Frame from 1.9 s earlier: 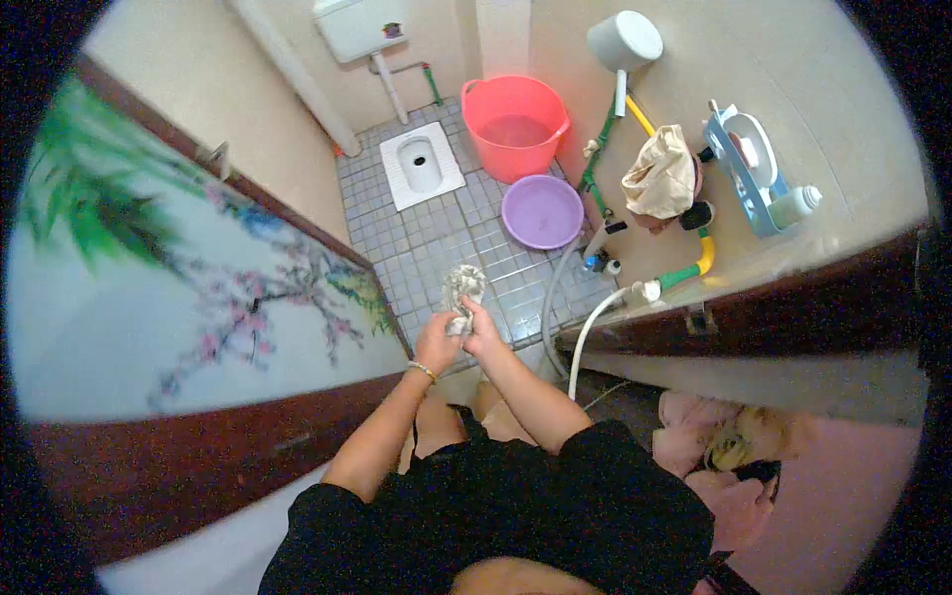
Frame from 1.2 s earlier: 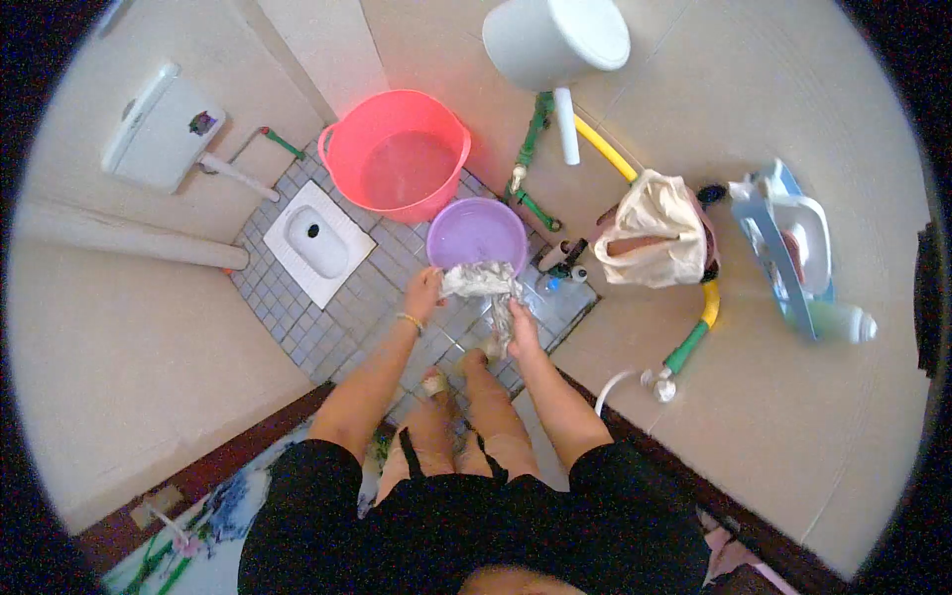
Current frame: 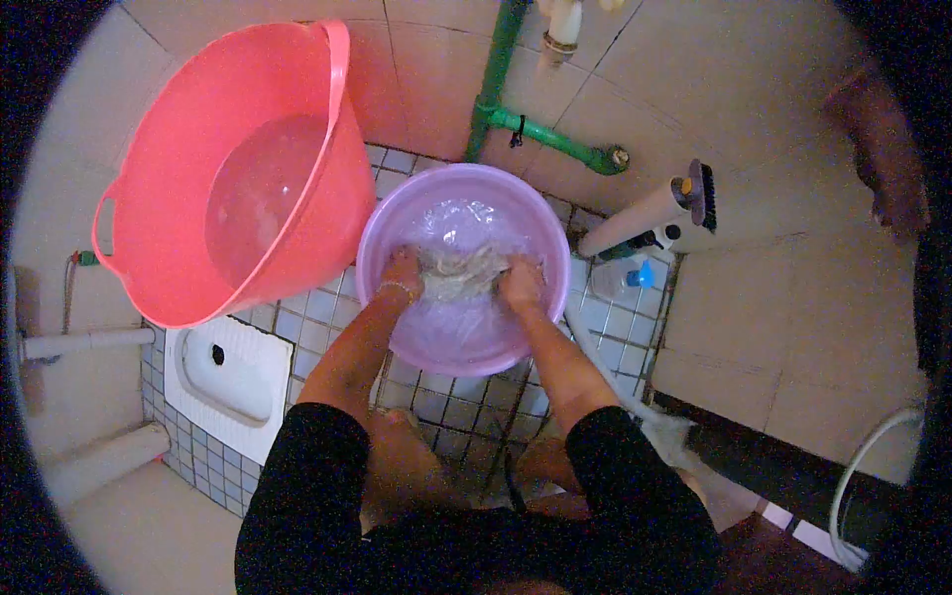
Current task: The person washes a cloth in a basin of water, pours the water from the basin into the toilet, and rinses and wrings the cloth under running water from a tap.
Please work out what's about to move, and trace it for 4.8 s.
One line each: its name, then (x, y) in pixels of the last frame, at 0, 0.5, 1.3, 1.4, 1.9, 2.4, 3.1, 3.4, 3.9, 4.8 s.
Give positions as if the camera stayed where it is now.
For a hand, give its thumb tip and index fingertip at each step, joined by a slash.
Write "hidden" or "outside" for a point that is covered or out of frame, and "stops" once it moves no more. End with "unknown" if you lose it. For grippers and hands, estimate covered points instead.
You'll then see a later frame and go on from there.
white cloth: (461, 272) (452, 280) (451, 267) (447, 279) (450, 258) (455, 266) (447, 267) (434, 263) (447, 282) (475, 210)
left hand: (415, 279)/(427, 259) (430, 271)/(428, 270) (424, 271)/(416, 246) (418, 284)/(415, 262) (433, 253)/(441, 262) (425, 247)/(427, 252) (429, 253)/(436, 256) (438, 247)/(457, 255) (413, 280)/(416, 265) (396, 196)/(396, 184)
right hand: (496, 286)/(494, 266) (490, 273)/(497, 261) (488, 280)/(495, 263) (479, 291)/(484, 272) (456, 271)/(463, 261) (501, 248)/(507, 241) (472, 270)/(482, 256) (414, 279)/(430, 264) (484, 289)/(487, 272) (566, 176)/(562, 152)

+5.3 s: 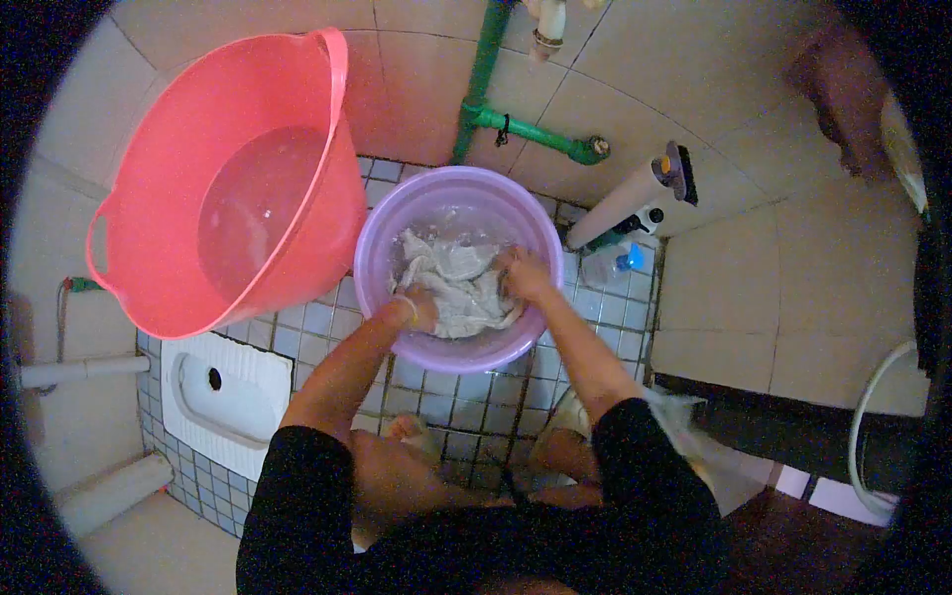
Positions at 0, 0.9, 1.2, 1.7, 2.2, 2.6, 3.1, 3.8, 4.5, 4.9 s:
white cloth: (458, 283) (454, 274) (434, 257) (434, 271) (441, 267) (443, 248) (419, 272) (444, 266) (432, 267) (443, 269)
left hand: (429, 324)/(435, 312) (436, 247)/(441, 245) (422, 280)/(418, 258) (439, 247)/(455, 253) (399, 243)/(399, 241) (421, 274)/(420, 256) (422, 244)/(442, 247) (416, 248)/(405, 227) (421, 254)/(432, 257) (426, 262)/(427, 253)
right hand: (505, 287)/(498, 273) (481, 258)/(494, 248) (480, 287)/(482, 262) (430, 265)/(438, 262) (495, 258)/(496, 253) (489, 263)/(488, 238) (410, 291)/(412, 267) (480, 266)/(485, 247) (405, 283)/(404, 270) (478, 279)/(470, 262)

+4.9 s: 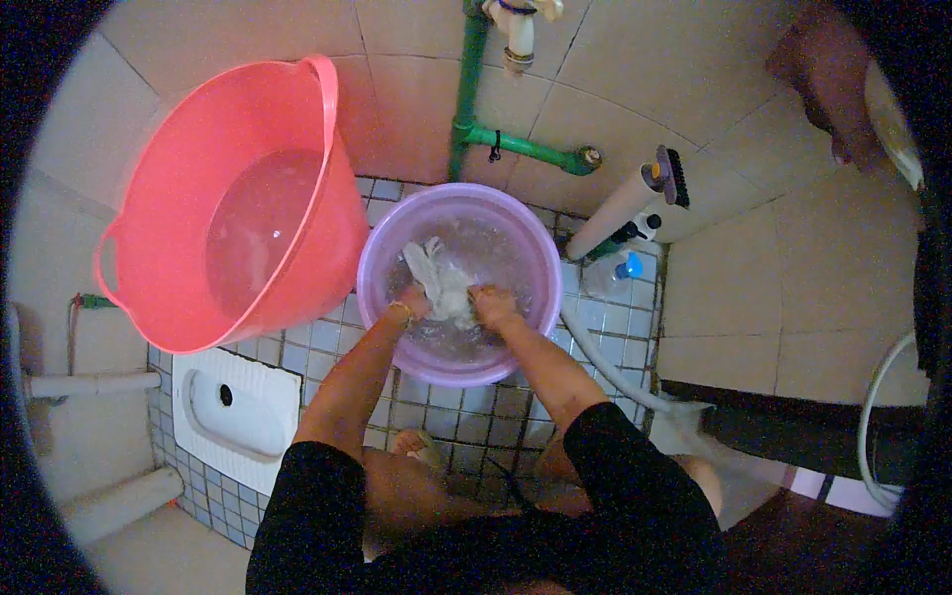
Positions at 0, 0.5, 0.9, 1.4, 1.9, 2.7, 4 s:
white cloth: (443, 286) (475, 229) (486, 276) (500, 261) (486, 317) (401, 291) (394, 313)
left hand: (426, 280)/(427, 271) (442, 219)/(471, 213) (451, 253)/(478, 254) (494, 280)/(495, 266) (536, 375)/(534, 370) (373, 257)/(370, 237) (346, 279)/(370, 243)
right hand: (479, 294)/(471, 278) (516, 213)/(509, 195) (534, 243)/(504, 229) (513, 236)/(489, 237) (466, 323)/(464, 319) (495, 261)/(489, 265) (464, 289)/(455, 272)

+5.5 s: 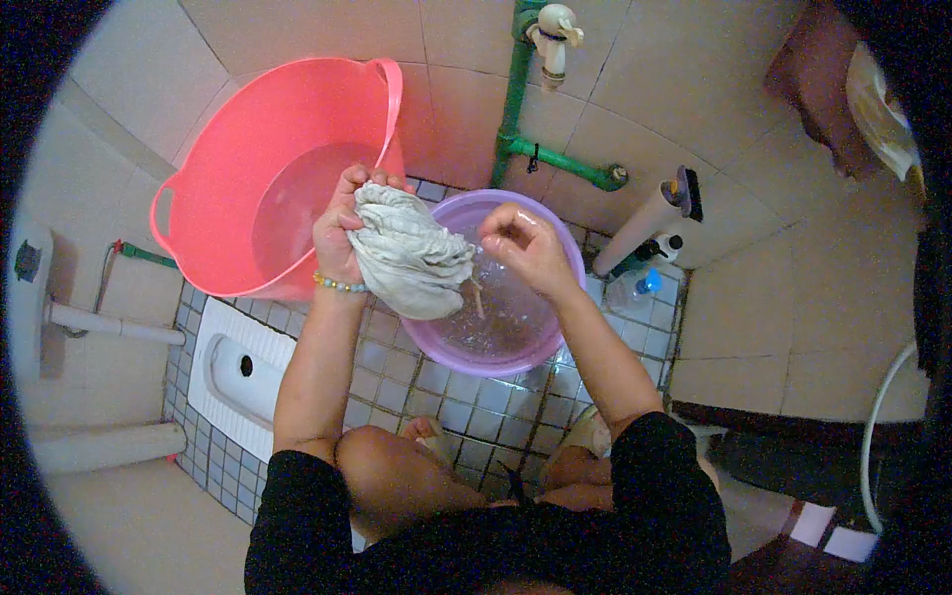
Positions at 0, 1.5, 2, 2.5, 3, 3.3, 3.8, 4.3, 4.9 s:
white cloth: (409, 253) (402, 292) (467, 239) (408, 237) (405, 235) (396, 245) (368, 234) (366, 231) (389, 238)
left hand: (359, 221)/(362, 179) (343, 230)/(348, 214) (449, 243)/(455, 208) (358, 192)/(403, 179) (362, 179)/(412, 168) (343, 180)/(389, 168) (326, 180)/(361, 162) (319, 177)/(354, 158) (348, 173)/(393, 165)
right hand: (482, 242)/(483, 243) (504, 296)/(504, 286) (468, 219)/(459, 195) (554, 183)/(556, 185) (461, 228)/(457, 210) (547, 177)/(547, 181) (504, 326)/(505, 324) (502, 283)/(499, 272) (462, 170)/(462, 170)

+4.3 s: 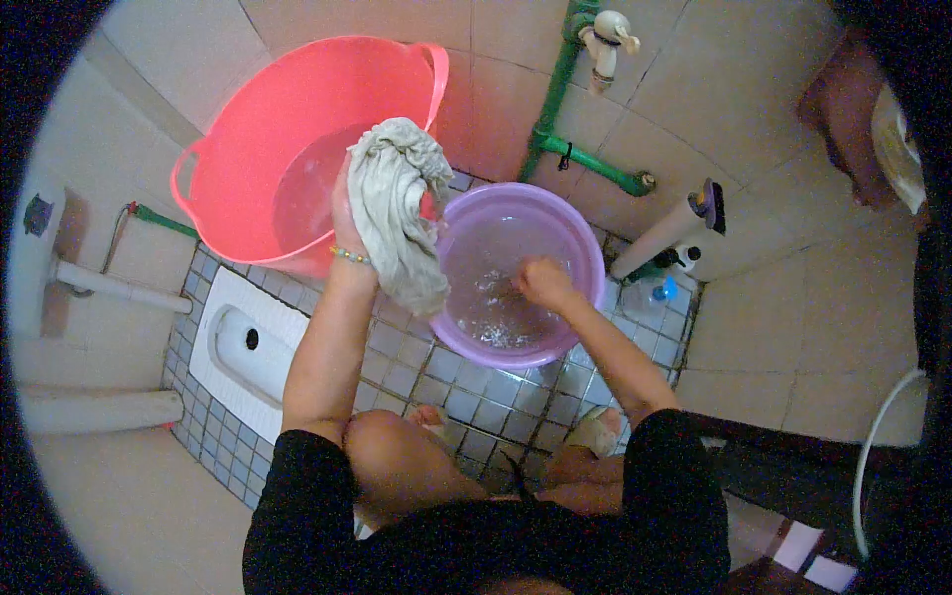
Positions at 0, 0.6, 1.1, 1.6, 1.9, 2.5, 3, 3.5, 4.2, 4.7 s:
white cloth: (399, 208) (421, 217) (422, 219) (434, 219) (417, 216) (411, 221) (266, 231) (267, 249) (279, 246) (250, 255)
left hand: (357, 150)/(393, 136) (385, 150)/(431, 146) (386, 150)/(426, 153) (391, 146)/(440, 152) (373, 149)/(422, 151) (322, 143)/(378, 127) (156, 195)/(187, 154) (138, 214)/(179, 169) (134, 228)/(181, 169) (116, 233)/(159, 176)
right hand: (522, 279)/(520, 268) (501, 157)/(501, 156) (494, 195)/(496, 192) (512, 159)/(508, 157) (526, 202)/(525, 208) (513, 191)/(512, 199) (516, 316)/(523, 314) (449, 249)/(443, 234) (504, 269)/(504, 263) (361, 262)/(358, 237)

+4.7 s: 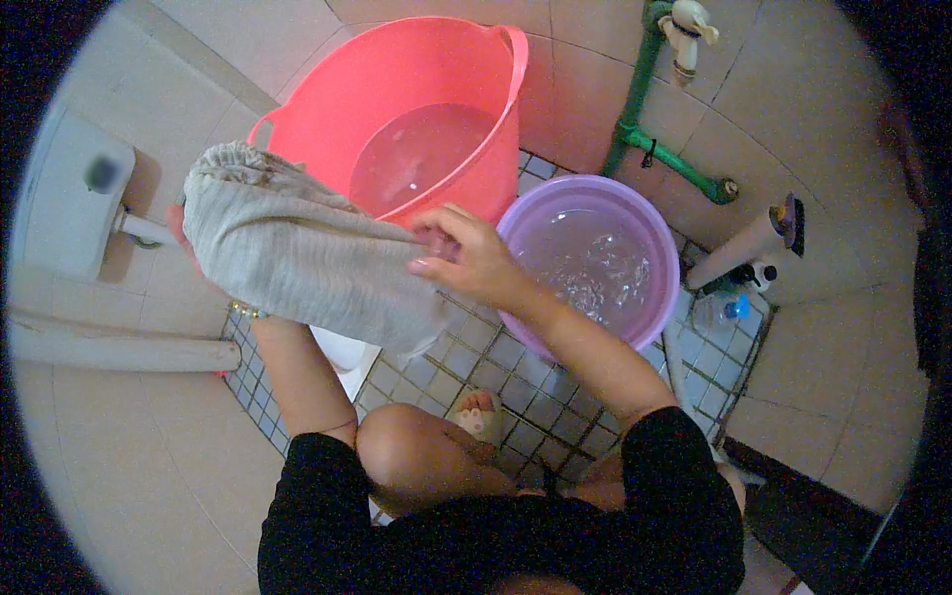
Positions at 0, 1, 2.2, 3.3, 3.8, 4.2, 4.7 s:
white cloth: (305, 250) (338, 206) (289, 245) (243, 279) (228, 326) (175, 419) (189, 455)
purple plastic basin: (586, 269) (586, 269) (586, 269) (586, 269) (570, 263) (545, 289) (434, 352)
left hand: (170, 225)/(209, 176) (281, 183)/(295, 149) (235, 195)/(249, 155) (229, 205)/(195, 189) (175, 254)/(151, 250) (132, 395)/(109, 390) (161, 434)/(137, 434)
right hand: (421, 260)/(420, 234) (515, 158)/(512, 165) (458, 209)/(453, 214) (589, 298)/(590, 290) (648, 214)/(651, 196) (640, 289)/(639, 283) (538, 381)/(537, 371)

